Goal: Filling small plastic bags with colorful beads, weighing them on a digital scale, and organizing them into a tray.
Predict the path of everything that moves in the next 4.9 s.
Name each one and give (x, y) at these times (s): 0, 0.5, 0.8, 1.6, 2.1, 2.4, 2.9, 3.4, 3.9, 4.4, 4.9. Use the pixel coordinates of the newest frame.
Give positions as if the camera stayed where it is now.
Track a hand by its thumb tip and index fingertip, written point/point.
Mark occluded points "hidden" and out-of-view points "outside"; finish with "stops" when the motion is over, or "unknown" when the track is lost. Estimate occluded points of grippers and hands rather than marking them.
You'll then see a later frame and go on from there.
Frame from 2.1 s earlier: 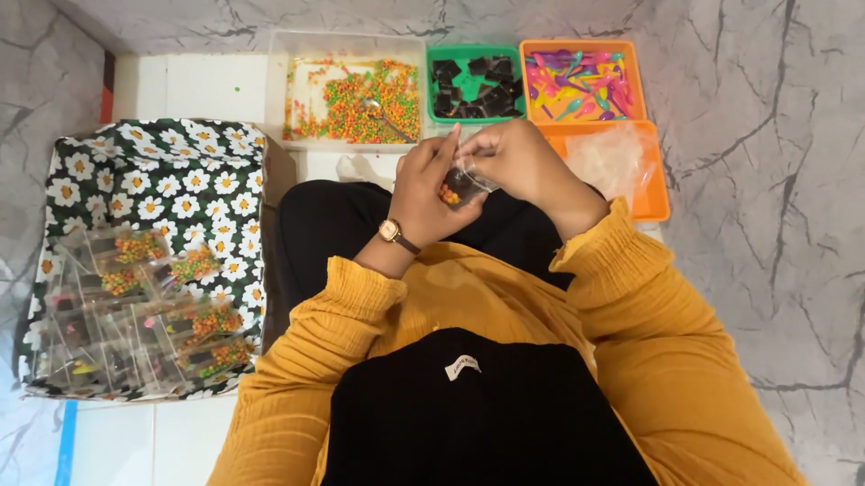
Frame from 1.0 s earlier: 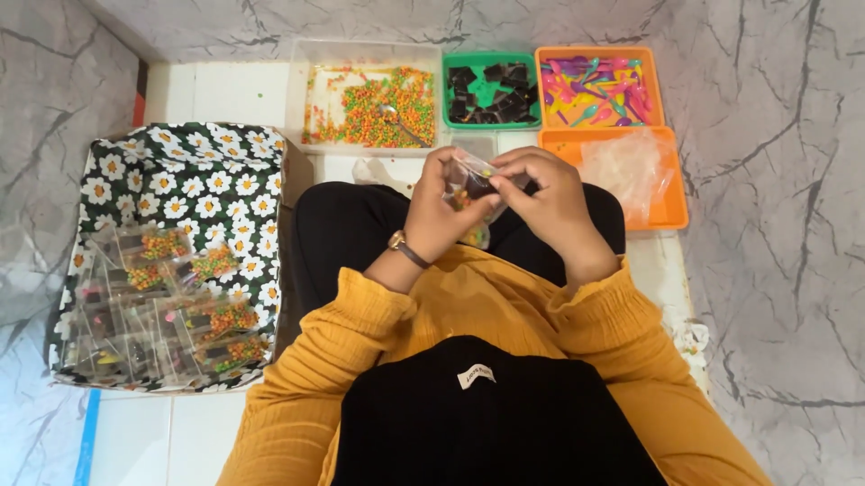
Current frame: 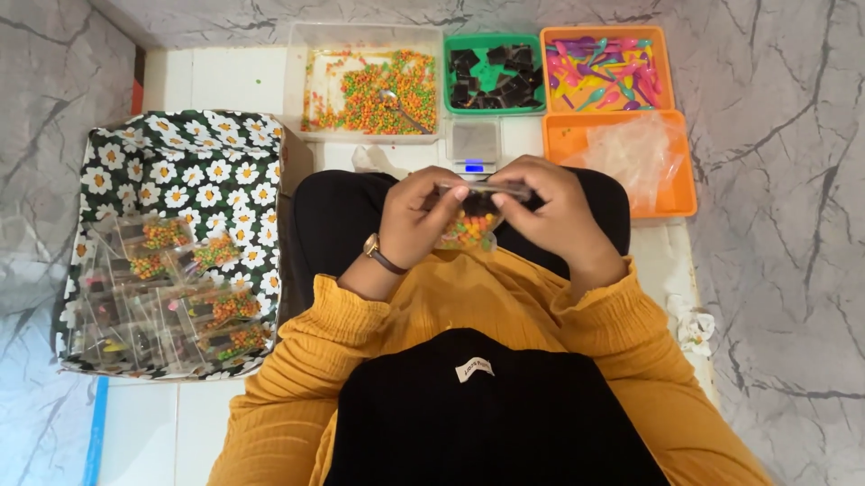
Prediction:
clear bag filled with beads and a dark packet: (472, 217) (466, 204) (463, 205) (471, 192) (467, 183) (314, 149) (154, 200) (143, 205) (144, 219) stops
left hand: (463, 192)/(466, 186) (448, 182)/(446, 180) (443, 182)/(442, 180) (458, 199)/(451, 169) (438, 199)/(435, 168) (292, 162)/(278, 136) (121, 210)/(131, 207) (106, 208)/(106, 212) (229, 233)/(221, 217) (217, 271)/(206, 252) (249, 215)/(222, 207)
right hand: (493, 198)/(490, 186) (505, 182)/(503, 171) (503, 181)/(504, 178) (474, 224)/(477, 174) (462, 213)/(467, 142) (535, 122)/(537, 92) (579, 137)/(574, 136) (578, 134)/(574, 136) (575, 135)/(570, 136) (570, 131)/(566, 131) (600, 124)/(603, 112)

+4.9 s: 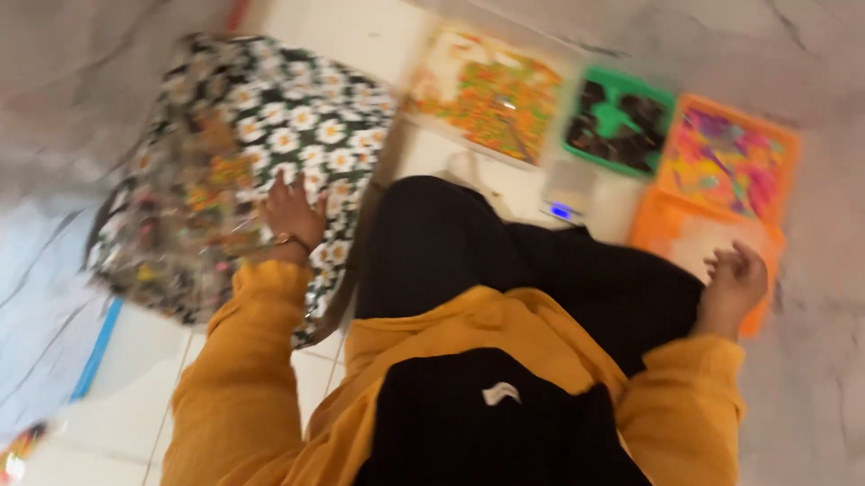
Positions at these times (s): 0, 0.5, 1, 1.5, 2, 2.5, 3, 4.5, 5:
small clear zip bag: hidden hidden (694, 262) (690, 250) (721, 249) (586, 321) (581, 376) (588, 339) (543, 180)
left hand: (325, 193)/(298, 173) (413, 191)/(431, 186) (435, 170)/(444, 173) (434, 166)/(443, 169) (440, 195)/(432, 186) (611, 410)/(624, 282) (599, 418)/(623, 350) (577, 365)/(597, 323) (554, 201)/(557, 148)
right hand: (726, 255)/(736, 244) (765, 345)/(748, 346) (702, 291)/(717, 282) (716, 273)/(717, 272) (737, 294)/(741, 291) (597, 326)/(603, 320) (639, 377)/(659, 364) (601, 386)/(602, 349) (669, 226)/(670, 214)

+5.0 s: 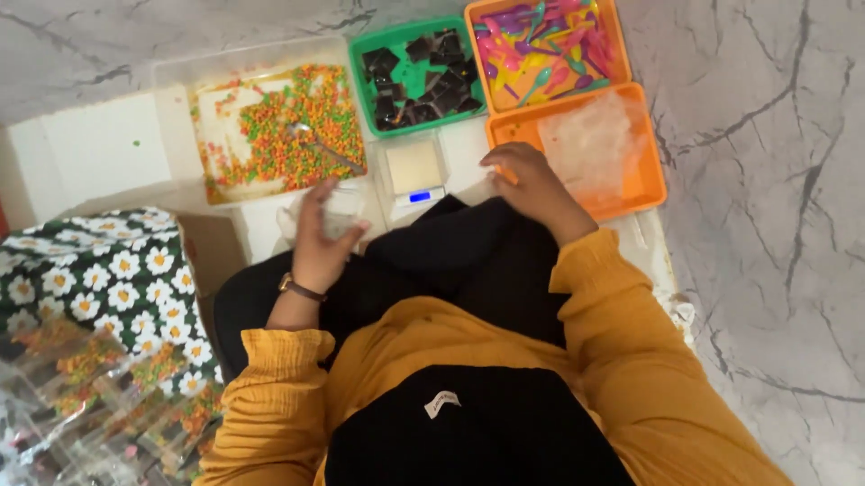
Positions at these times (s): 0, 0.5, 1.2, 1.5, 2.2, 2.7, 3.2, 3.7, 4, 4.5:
small clear zip bag: (341, 216) (317, 170) (328, 168) (324, 172) (339, 177) (299, 167) (237, 150) (225, 144) (228, 137) (231, 139)
small pink plastic spoon: hidden hidden hidden (527, 72) (350, 162) (297, 171) (236, 152) (227, 148) (230, 142) (235, 142)
metal spoon: (324, 146) (324, 146) (324, 146) (324, 146) (324, 146) (324, 146) (340, 161) (333, 151) (325, 143) (259, 165)
left hand: (366, 226)/(332, 179) (344, 180)/(294, 149) (355, 181)/(313, 148) (354, 183)/(308, 151) (366, 186)/(327, 147) (331, 177)/(279, 138) (271, 152)/(204, 118) (261, 143)/(189, 115) (261, 146)/(196, 113) (270, 138)/(201, 113)
right hand: (489, 176)/(482, 166) (505, 66)/(518, 43) (505, 76)/(505, 59) (530, 66)/(527, 57) (371, 150)/(356, 151) (349, 163)/(333, 148) (360, 178)/(363, 174) (356, 142)/(355, 143) (338, 121)/(339, 118) (281, 149)/(282, 137)

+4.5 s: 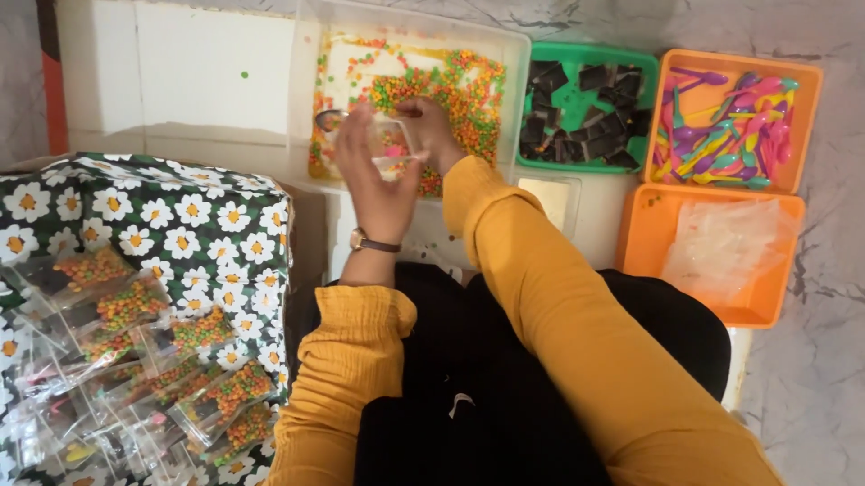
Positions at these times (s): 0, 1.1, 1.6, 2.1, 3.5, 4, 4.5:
small clear zip bag: (391, 144) (412, 147) (414, 145) (412, 145) (432, 157) (431, 163) (440, 172)
small pink plastic spoon: (393, 150) (410, 153) (406, 152) (409, 149) (425, 174) (419, 162) hidden
metal spoon: (354, 117) (364, 119) (479, 150) (508, 77) (496, 179) (495, 174) (491, 173)
left hand: (430, 150)/(372, 108) (447, 161)/(396, 112) (442, 163)/(395, 112) (438, 160)/(392, 112) (461, 183)/(412, 119) (447, 189)/(427, 138) (453, 201)/(434, 146)
right hand: (395, 118)/(397, 102) (402, 119)/(395, 113) (511, 141)/(507, 136) (553, 75)/(542, 69) (533, 173)/(524, 171) (551, 163)/(533, 167) (530, 173)/(520, 170)

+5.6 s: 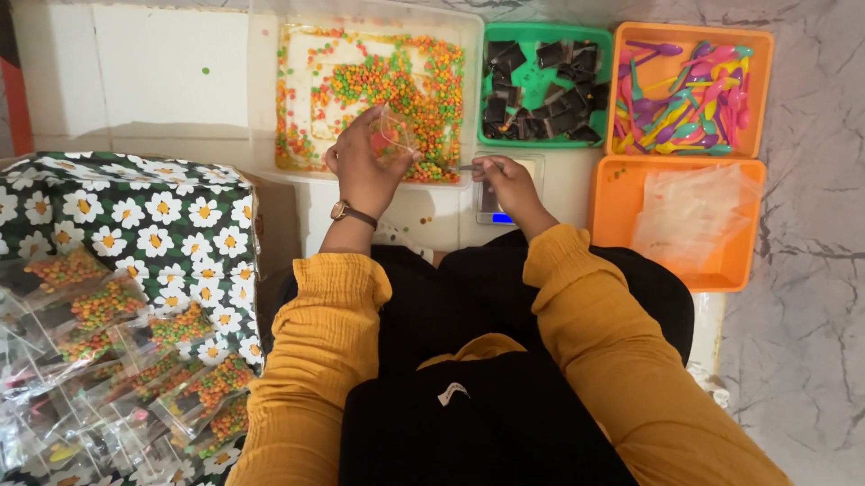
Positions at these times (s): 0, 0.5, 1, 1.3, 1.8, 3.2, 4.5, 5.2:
small clear zip bag: (392, 138) (394, 141) (398, 144) (382, 125) (372, 122) (373, 123) (383, 127) (384, 128)
metal spoon: (457, 167) (460, 150) (453, 138) (453, 105) (439, 148) (447, 160) (470, 143) (481, 139)
left hand: (417, 158)/(380, 110) (413, 168)/(386, 118) (426, 175)/(391, 118) (408, 142)/(368, 102) (402, 139)/(351, 95) (401, 137)/(350, 95) (414, 144)/(366, 101) (413, 144)/(366, 103)
right hand: (488, 163)/(475, 161) (513, 144)/(497, 144) (492, 144)/(482, 138) (504, 142)/(493, 123) (468, 163)/(460, 151) (481, 159)/(471, 156) (517, 139)/(508, 138) (530, 131)/(519, 131)

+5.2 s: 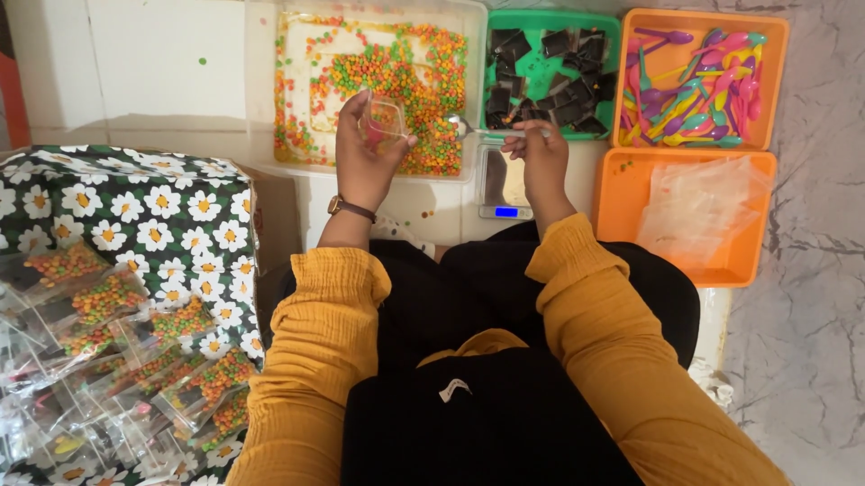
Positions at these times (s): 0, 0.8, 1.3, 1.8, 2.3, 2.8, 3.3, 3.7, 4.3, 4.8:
small clear zip bag: (385, 121) (381, 119) (343, 108) (347, 106) (349, 106) (355, 111) (360, 112) (363, 115) (391, 125) (385, 121)
small pink plastic spoon: (376, 132) (376, 135) (345, 126) (350, 125) (351, 127) (355, 128) (358, 129) (360, 130) (379, 136) (376, 139)
metal spoon: (482, 132) (454, 93) (425, 111) (436, 83) (439, 94) (459, 109) (471, 137) (480, 143) (474, 96) (477, 72)
left hand: (414, 138)/(367, 96) (408, 130)/(370, 95) (374, 115)/(319, 83) (378, 118)/(328, 86) (383, 118)/(330, 86) (387, 119)/(337, 88) (390, 121)/(346, 89) (391, 126)/(347, 90) (420, 146)/(375, 96) (409, 135)/(374, 101)
right hand: (532, 125)/(521, 125) (508, 126)/(498, 111) (460, 95)/(454, 95) (464, 61)/(458, 68) (461, 67)/(458, 75) (506, 81)/(495, 89) (496, 102)/(490, 117) (507, 110)/(498, 124) (549, 77)/(533, 86) (521, 101)/(511, 89)

